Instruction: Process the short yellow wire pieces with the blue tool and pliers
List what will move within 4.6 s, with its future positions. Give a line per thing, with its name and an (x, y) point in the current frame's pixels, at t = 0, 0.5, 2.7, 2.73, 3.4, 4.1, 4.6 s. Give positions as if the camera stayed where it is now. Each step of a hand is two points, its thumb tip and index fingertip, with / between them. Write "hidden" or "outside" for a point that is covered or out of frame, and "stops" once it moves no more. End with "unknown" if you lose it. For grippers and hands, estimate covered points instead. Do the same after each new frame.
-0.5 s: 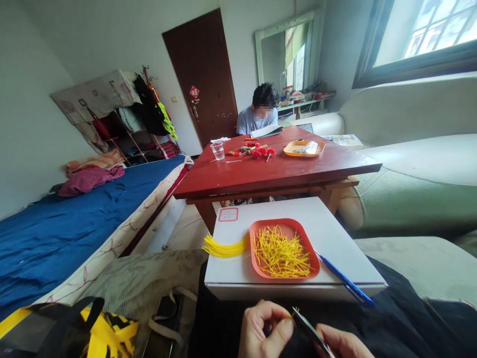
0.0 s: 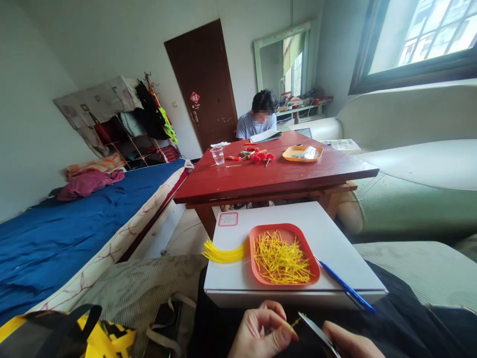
pink-handled pliers: hidden (334, 234) (322, 233) stops
blue pen-shaped tool: (345, 285) (345, 285) (324, 302) (323, 300) (323, 304) (321, 309) (339, 345)
short yellow wire piece: hidden hidden (291, 304) (292, 304) (297, 316) (299, 334) (295, 317)
left hand: (289, 327)/(299, 335) (269, 270)/(269, 278) (296, 309)/(296, 322) (297, 310)/(298, 323) (300, 315)/(297, 336) (297, 324)/(290, 323) (290, 328)/(291, 334)

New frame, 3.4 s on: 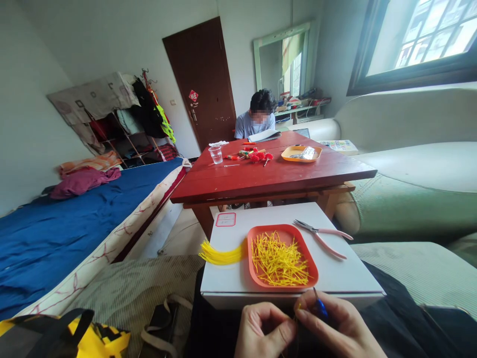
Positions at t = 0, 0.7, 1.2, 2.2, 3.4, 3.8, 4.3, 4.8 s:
blue pen-shaped tool: (322, 308) (319, 314) (339, 353) (318, 307) (319, 317) (331, 340) hidden hidden
short yellow wire piece: (295, 320) (298, 339) (293, 322) (291, 327) (290, 326) (291, 326) (299, 340) (292, 331)
left hand: (298, 320)/(295, 341) (296, 329)/(288, 327) (288, 333)/(289, 340) (294, 329)/(292, 348) (294, 330)/(290, 332) (288, 335)/(290, 340) (289, 353)/(295, 356) (286, 321)/(284, 321)
right hand: (297, 308)/(298, 316) (298, 315)/(300, 325) (316, 325)/(301, 322) (295, 326)/(299, 326) (291, 322)/(300, 338) (305, 328)/(295, 328) unknown

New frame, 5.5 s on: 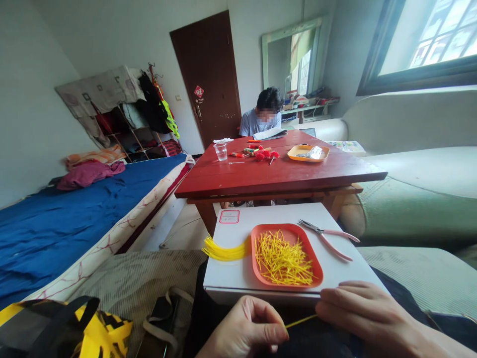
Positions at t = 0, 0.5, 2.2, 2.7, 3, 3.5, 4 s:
blue pen-shaped tool: hidden (317, 304) hidden (289, 301) (286, 304) (291, 316) (292, 320)
short yellow wire piece: (300, 321) (291, 303) (278, 304) (275, 287) (277, 300) (281, 313) (281, 316)
left hand: (289, 334)/(283, 341) (294, 312)/(292, 314) (278, 302)/(277, 315) (272, 287)/(274, 305) (278, 303)/(271, 316) (282, 320)/(276, 329) (279, 322)/(276, 327)
right hand: (351, 331)/(312, 323) (291, 319)/(311, 329) (301, 323)/(278, 311) (288, 304)/(277, 299) (290, 313)/(280, 305) (300, 329)/(283, 323) (300, 332)/(287, 324)

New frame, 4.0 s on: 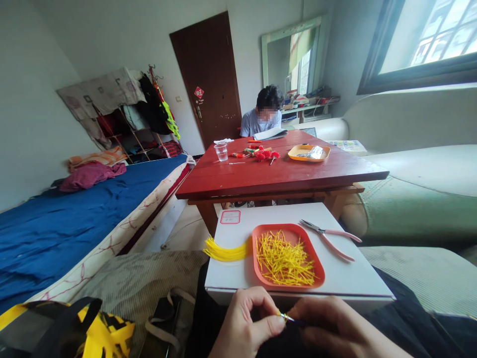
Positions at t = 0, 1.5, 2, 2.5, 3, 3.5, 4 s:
pink-handled pliers: (329, 236) (329, 236) (329, 236) (329, 236) (339, 272) (341, 269) (344, 267)
short yellow wire piece: (283, 316) (283, 307) (287, 314) (281, 304) (284, 300) (290, 313) (286, 317)
left hand: (281, 323)/(278, 328) (269, 313)/(283, 316) (285, 317)/(285, 328) (285, 312)/(273, 325) (288, 311)/(276, 324) (290, 321)/(286, 342) (281, 310)/(281, 323)

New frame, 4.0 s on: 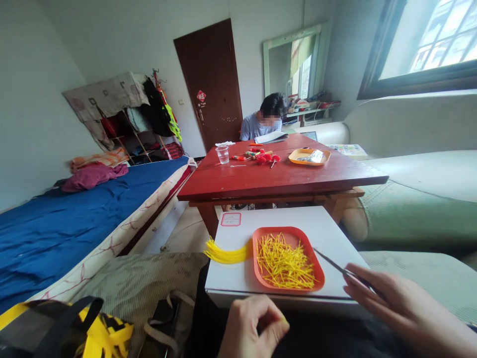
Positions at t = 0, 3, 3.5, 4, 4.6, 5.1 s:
pink-handled pliers: (344, 272) (324, 245) stops
short yellow wire piece: hidden hidden (294, 318) (298, 320) (307, 341) (302, 328)

